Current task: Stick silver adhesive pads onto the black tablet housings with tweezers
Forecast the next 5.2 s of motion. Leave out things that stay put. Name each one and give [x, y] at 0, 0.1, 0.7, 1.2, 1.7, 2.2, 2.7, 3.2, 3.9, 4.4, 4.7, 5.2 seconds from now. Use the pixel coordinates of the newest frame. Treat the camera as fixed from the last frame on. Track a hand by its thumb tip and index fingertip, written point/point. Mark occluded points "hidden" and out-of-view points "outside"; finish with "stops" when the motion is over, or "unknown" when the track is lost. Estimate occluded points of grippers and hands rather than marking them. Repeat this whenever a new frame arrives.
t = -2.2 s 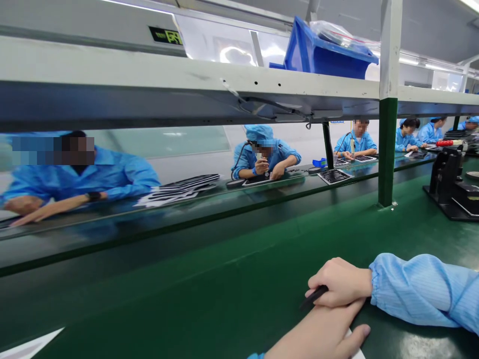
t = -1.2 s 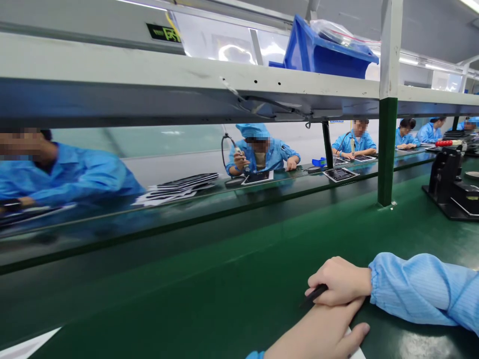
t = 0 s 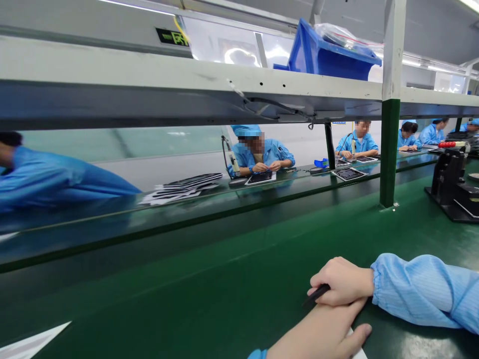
black tweezers: [317, 293] [317, 293] [318, 294] [317, 294] [318, 295] [318, 296] [317, 295] [318, 294] [318, 295] [323, 296] [328, 298] [327, 299]
left hand: [368, 336]/[375, 299] [368, 338]/[375, 298] [368, 337]/[375, 298] [368, 336]/[374, 299] [369, 338]/[375, 301] [370, 336]/[377, 300] [369, 336]/[376, 301] [370, 336]/[376, 301] [369, 338]/[376, 299] [375, 341]/[380, 300] [383, 344]/[380, 298] [380, 343]/[378, 298]
right hand: [310, 300]/[323, 302] [310, 301]/[323, 302] [311, 301]/[324, 302] [312, 301]/[324, 302] [312, 301]/[324, 303] [312, 301]/[324, 303] [312, 301]/[323, 304] [312, 301]/[323, 304] [313, 301]/[323, 305] [322, 303]/[330, 306] stops

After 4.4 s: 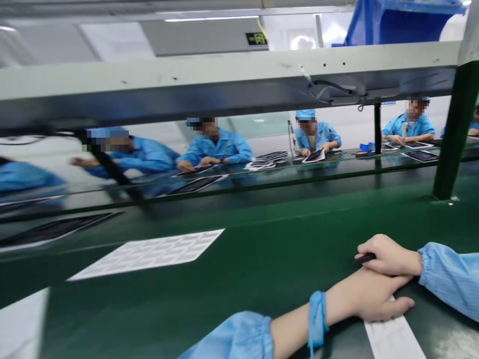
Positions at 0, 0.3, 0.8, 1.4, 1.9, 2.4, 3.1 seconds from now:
black tweezers: [364, 258] [369, 261] [368, 261] [358, 259] [360, 254] [359, 249] [354, 247]
left hand: [412, 309]/[419, 279] [419, 314]/[419, 278] [416, 313]/[418, 277] [405, 302]/[416, 279] [404, 297]/[415, 279] [400, 297]/[408, 287] [394, 289]/[407, 285]
right hand: [363, 263]/[371, 267] [366, 265]/[373, 270] [365, 264]/[373, 267] [357, 261]/[365, 267] [357, 259]/[363, 264] [350, 253]/[366, 260] [349, 254]/[358, 259]

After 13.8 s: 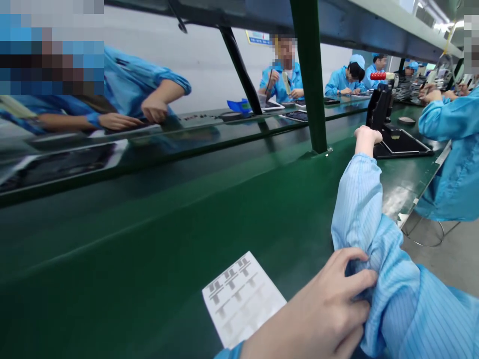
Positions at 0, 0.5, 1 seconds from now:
left hand: [359, 316]/[355, 340] [363, 292]/[333, 305] [361, 292]/[335, 301]

